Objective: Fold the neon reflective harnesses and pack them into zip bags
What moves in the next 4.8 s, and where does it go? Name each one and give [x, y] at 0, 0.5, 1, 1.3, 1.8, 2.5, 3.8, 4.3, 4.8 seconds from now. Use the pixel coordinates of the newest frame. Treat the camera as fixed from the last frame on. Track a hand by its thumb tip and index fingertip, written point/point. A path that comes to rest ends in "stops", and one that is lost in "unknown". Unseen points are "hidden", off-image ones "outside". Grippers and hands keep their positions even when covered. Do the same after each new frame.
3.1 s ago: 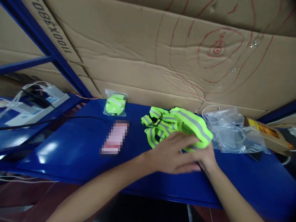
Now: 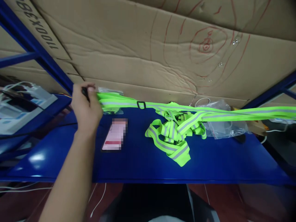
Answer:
neon reflective harness with black buckle: [180, 111] [175, 136] [180, 139] [178, 132] [175, 131] [176, 129] [168, 135] [168, 138] [167, 138]
left hand: [90, 90]/[93, 84] [108, 94]/[104, 88] [132, 104]/[130, 94] [167, 122]/[179, 111] [164, 124]/[172, 115] [169, 129]/[177, 119] [164, 130]/[167, 119] [168, 121]/[170, 129] [174, 134]/[177, 128]

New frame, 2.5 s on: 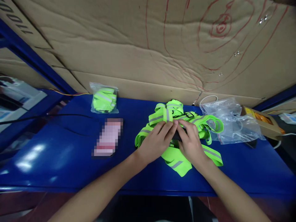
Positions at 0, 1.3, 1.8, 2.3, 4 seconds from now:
neon reflective harness with black buckle: [177, 134] [167, 149] [167, 147] [166, 146] [183, 156]
left hand: [169, 134]/[178, 123] [161, 147]/[166, 127] [167, 128]/[170, 136] [175, 143]/[178, 135] [159, 160]/[180, 144]
right hand: [183, 136]/[173, 122] [190, 170]/[170, 153] [171, 134]/[170, 139] [169, 139]/[165, 128] [187, 144]/[198, 138]

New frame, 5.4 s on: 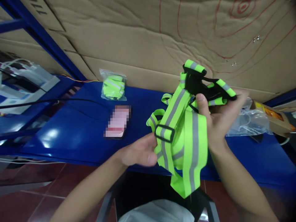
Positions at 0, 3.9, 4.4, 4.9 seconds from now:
neon reflective harness with black buckle: [190, 126] [180, 147] [172, 146] [172, 146]
left hand: [152, 162]/[180, 137] [165, 141]/[157, 108] [178, 119]/[178, 116] [179, 121]/[180, 118]
right hand: [201, 96]/[219, 94] [200, 116]/[200, 109] [187, 114]/[186, 110] [182, 118]/[179, 114]

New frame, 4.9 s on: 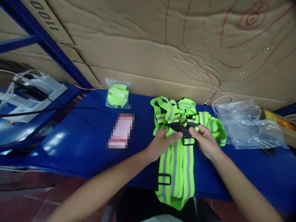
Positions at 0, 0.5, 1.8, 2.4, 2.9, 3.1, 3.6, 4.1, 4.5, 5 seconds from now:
neon reflective harness with black buckle: [177, 160] [180, 158] [188, 155] [182, 155] [180, 154] [173, 156] [175, 155] [179, 155] [180, 155] [179, 148]
left hand: [185, 134]/[186, 129] [184, 141]/[184, 145] unknown
right hand: [188, 130]/[184, 125] [196, 124]/[190, 128] [204, 124]/[201, 120] [199, 135]/[200, 129] [188, 134]/[194, 131] [189, 135]/[185, 129] [192, 144]/[184, 126] [185, 138]/[185, 125] [197, 136]/[189, 133] [186, 135]/[188, 117]

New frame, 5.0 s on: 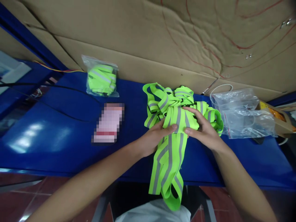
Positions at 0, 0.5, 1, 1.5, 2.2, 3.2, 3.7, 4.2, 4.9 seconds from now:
neon reflective harness with black buckle: [175, 142] [175, 144] [176, 138] [177, 137] [182, 142] [192, 128] [188, 133] [188, 131] [178, 134]
left hand: [180, 125]/[179, 119] [168, 115]/[189, 126] [176, 137]/[176, 112] [181, 134]/[178, 113] [185, 146]/[189, 117] [193, 147]/[189, 123] [195, 163]/[200, 156] [183, 146]/[185, 116] [186, 143]/[183, 129]
right hand: [183, 128]/[186, 107] [187, 129]/[185, 121] [192, 127]/[185, 109] [181, 128]/[179, 125] [181, 140]/[183, 128] [194, 126]/[206, 115] [183, 131]/[196, 119] [190, 125]/[198, 115] [175, 136]/[182, 120]

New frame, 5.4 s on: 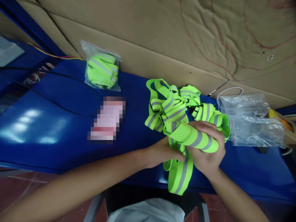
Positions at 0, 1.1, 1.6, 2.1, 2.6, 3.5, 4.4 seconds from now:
neon reflective harness with black buckle: [189, 142] [183, 143] [184, 144] [191, 137] [172, 127] [179, 131] [187, 138]
empty clear zip bag: [257, 131] [257, 131] [257, 131] [257, 131] [257, 131] [257, 131] [201, 103]
right hand: [185, 140]/[196, 128] [192, 145]/[183, 116] [180, 151]/[178, 130] [188, 139]/[191, 121] [170, 147]/[173, 125] [189, 147]/[184, 119] [203, 130]/[198, 125]

